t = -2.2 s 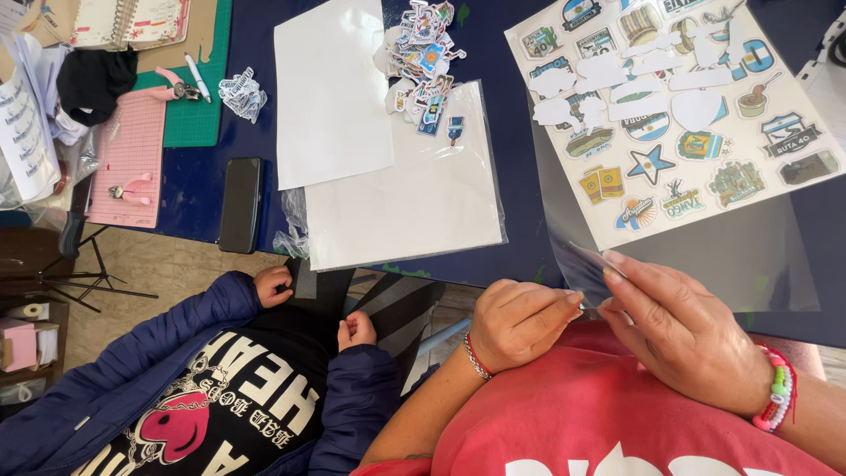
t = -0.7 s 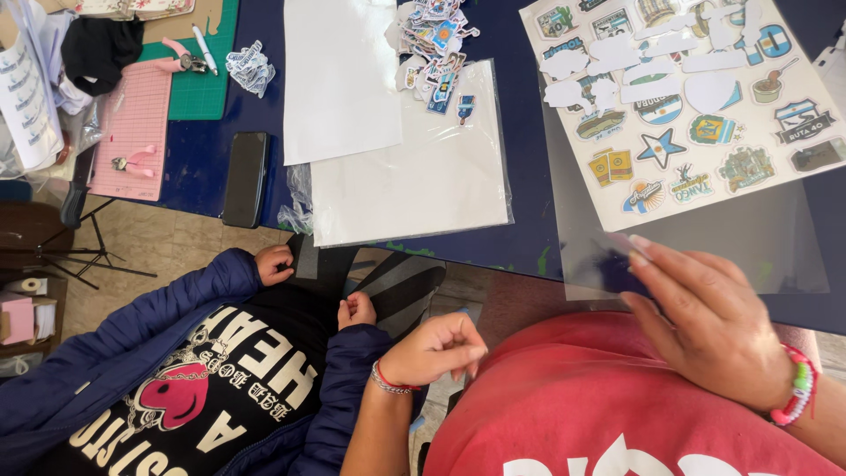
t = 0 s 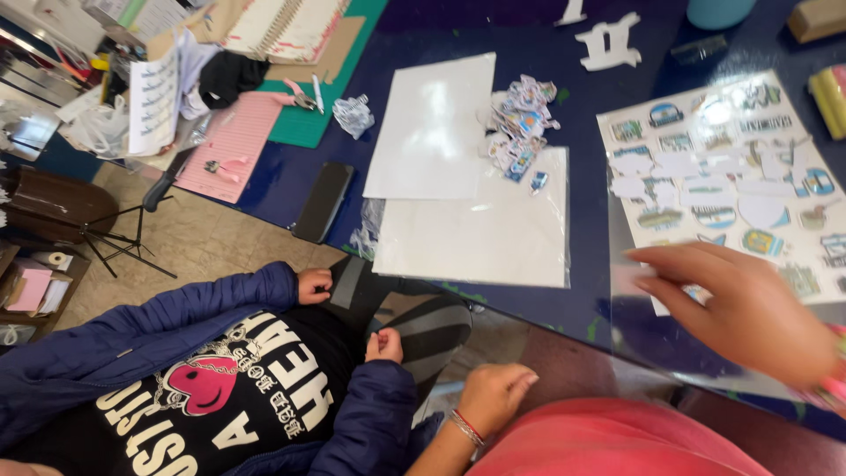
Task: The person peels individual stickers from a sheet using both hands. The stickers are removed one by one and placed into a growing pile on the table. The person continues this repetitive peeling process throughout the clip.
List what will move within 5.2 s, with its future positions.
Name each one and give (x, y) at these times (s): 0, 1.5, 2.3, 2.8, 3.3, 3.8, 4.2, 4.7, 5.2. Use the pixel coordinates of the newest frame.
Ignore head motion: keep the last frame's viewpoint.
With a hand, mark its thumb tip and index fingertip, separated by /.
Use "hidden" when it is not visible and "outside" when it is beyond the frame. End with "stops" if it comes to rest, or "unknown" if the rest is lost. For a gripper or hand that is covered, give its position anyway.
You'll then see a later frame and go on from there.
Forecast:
small white-backed die-cut sticker: (631, 276) (686, 170) (711, 166) (669, 165) (649, 184) (644, 190) (646, 192) (658, 191) (654, 187)
left hand: (534, 379)/(531, 378) (558, 316)/(562, 311) (636, 200)/(639, 182) (649, 183)/(649, 177) (616, 214)/(618, 202) (618, 220)/(624, 209) (623, 226)/(622, 193) (611, 215)/(619, 192) (619, 210)/(635, 167)
right hand: (655, 290)/(647, 262) (701, 178)/(694, 162) (719, 175)/(708, 168) (672, 175)/(669, 179) (663, 192)/(653, 189) (657, 193)/(661, 186) (658, 199)/(662, 183) (705, 165)/(701, 157) (681, 194)/(680, 181)

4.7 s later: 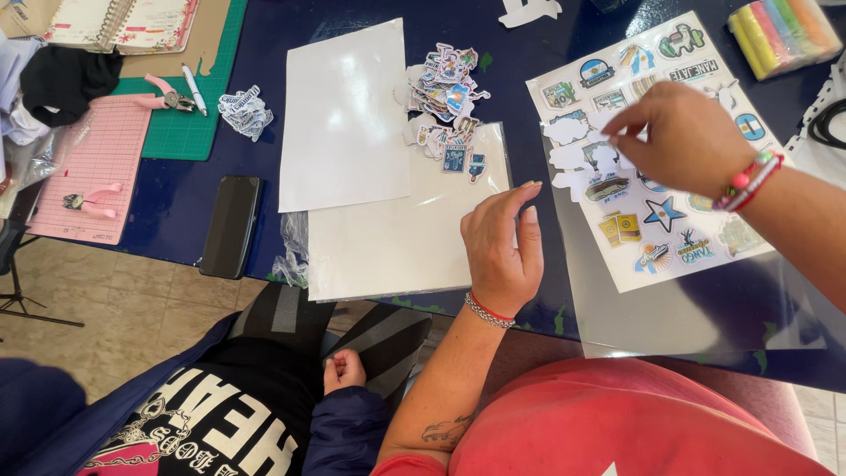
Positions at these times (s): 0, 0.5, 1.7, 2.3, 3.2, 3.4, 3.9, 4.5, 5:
left hand: (530, 212)/(535, 187) (538, 201)/(547, 153) (537, 185)/(557, 137) (538, 183)/(556, 142) (538, 185)/(558, 144) (539, 189)/(557, 143) (545, 176)/(557, 134) (481, 232)/(461, 212) (478, 242)/(459, 218)
right hand: (612, 142)/(607, 133) (593, 173)/(591, 159) (580, 167)/(596, 166) (587, 177)/(588, 172) (590, 165)/(592, 157) (582, 174)/(595, 160) (618, 177)/(633, 162) (731, 265)/(730, 267) (774, 319)/(768, 312)

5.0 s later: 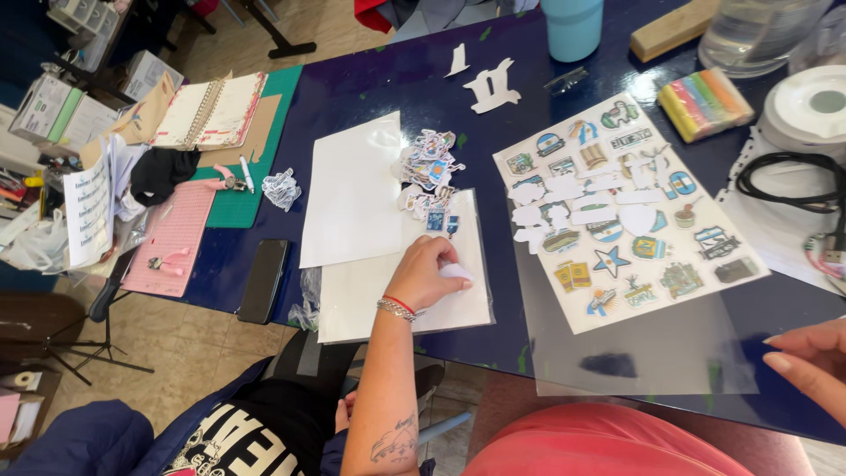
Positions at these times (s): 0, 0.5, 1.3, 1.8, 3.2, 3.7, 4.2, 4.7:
white rectangular sticker: (456, 274) (543, 234) (617, 223) (597, 241) (560, 269) (558, 270) stops
left hand: (469, 284)/(452, 261) (531, 235)/(541, 218) (541, 187)/(535, 184) (524, 231)/(527, 225) (548, 319)/(537, 299) (556, 325)/(540, 290) (527, 301)/(519, 267) (450, 228)/(435, 222)
right hand: (778, 364)/(773, 356) (733, 331)/(730, 312) (626, 218)/(620, 213) (605, 237)/(599, 232) (564, 263)/(564, 258) (563, 265)/(566, 256) (565, 265)/(581, 255) (592, 271)/(607, 256)

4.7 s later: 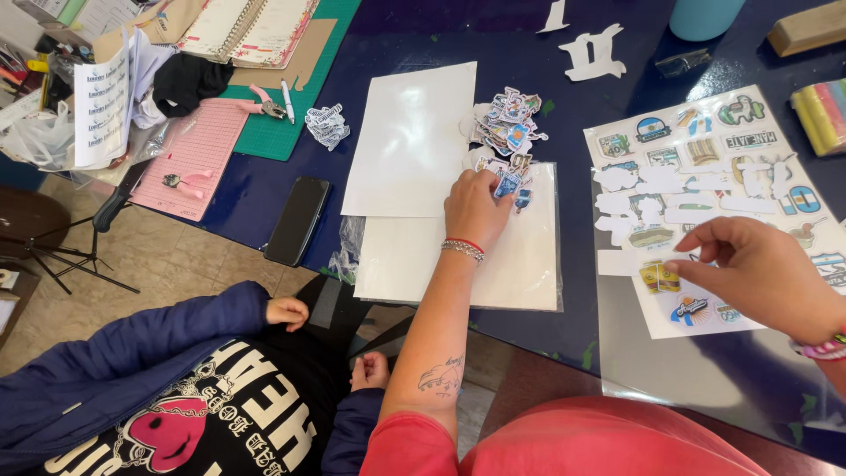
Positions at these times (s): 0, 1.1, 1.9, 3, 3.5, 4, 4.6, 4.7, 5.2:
blue postage-stamp sticker: (506, 186) (785, 182) (811, 215) (768, 174) (768, 174) (768, 174) hidden hidden hidden
narrow white-backed die-cut sticker: hidden hidden hidden hidden hidden (484, 183) (684, 221) (807, 215) (796, 215)
left hand: (513, 197)/(497, 188) (669, 196)/(678, 161) (678, 224)/(675, 192) (533, 183)/(518, 158) (494, 178)/(496, 173) (489, 190)/(481, 182) (661, 216)/(667, 208) (765, 237)/(777, 227) (769, 227)/(794, 221)
right hand: (671, 270)/(688, 258) (797, 189)/(790, 167) (820, 210)/(816, 206) (731, 322)/(719, 296) (775, 355)/(775, 329) unknown

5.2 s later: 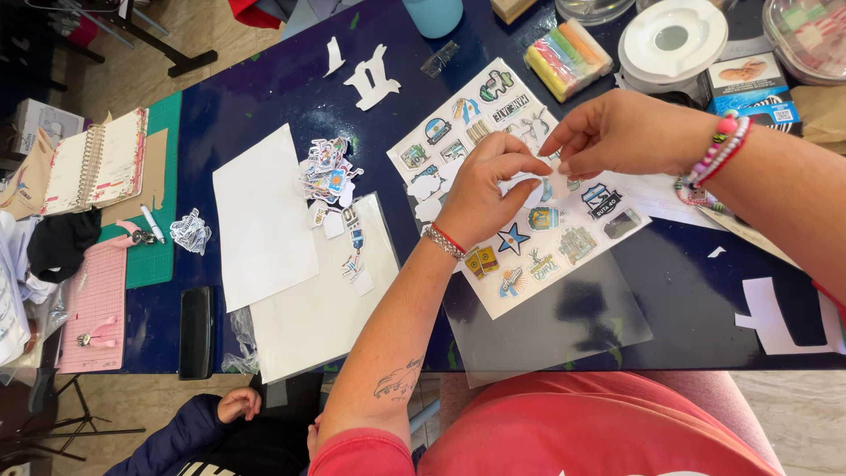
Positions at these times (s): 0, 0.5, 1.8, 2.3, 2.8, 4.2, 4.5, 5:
white-backed shield-shaped sticker: (333, 225) (333, 225) (333, 225) (333, 225) (338, 224) (592, 157) (591, 180) (486, 221)
left hand: (535, 188)/(544, 177) (527, 208)/(534, 197) (470, 225)/(477, 204) (308, 250)/(307, 237) (327, 234)/(333, 218) (418, 196)/(407, 192) (421, 195)/(413, 191) (434, 200)/(434, 192)
right hand: (566, 174)/(550, 158) (567, 174)/(561, 159) (569, 180)/(583, 156) unknown

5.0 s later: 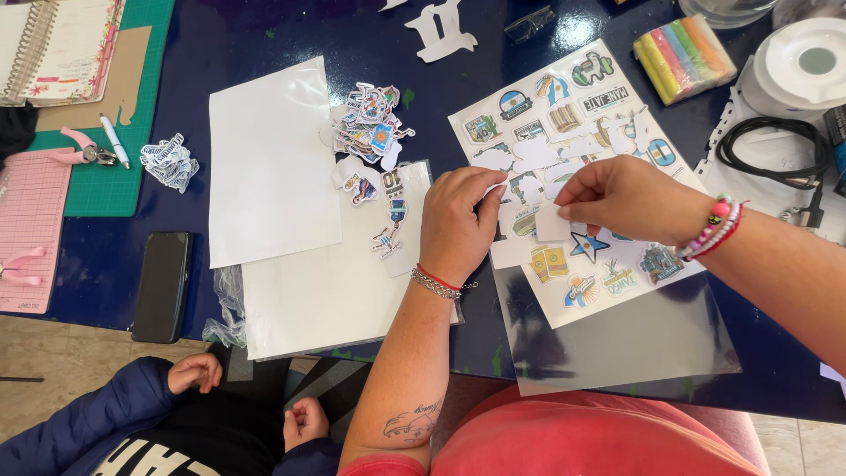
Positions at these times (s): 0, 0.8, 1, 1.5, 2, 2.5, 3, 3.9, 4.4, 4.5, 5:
white-backed shield-shaped sticker: (553, 222) (528, 197) (532, 209) (528, 227) (423, 210) (383, 225) (346, 240) stops
dark blue picture sticker with white back: (364, 190) (364, 190) (364, 190) (364, 190) (364, 190) (369, 198) (427, 207) (551, 227) stops
left hand: (500, 188)/(502, 180) (519, 200)/(521, 185) (516, 203)/(516, 189) (497, 191)/(495, 183) (436, 203)/(430, 187) (376, 207)/(365, 184) (465, 190)/(481, 177) (513, 185)/(510, 158) (528, 227)/(525, 217) (527, 229)/(526, 217) (529, 234)/(526, 226)
right hand: (561, 215)/(560, 213) (546, 197)/(540, 190) (546, 207)/(542, 200) (547, 217)/(548, 217) (515, 189)/(508, 177) (586, 207)/(578, 191) (560, 212)/(550, 179) (559, 222)/(557, 211) (559, 220)/(561, 210) stops

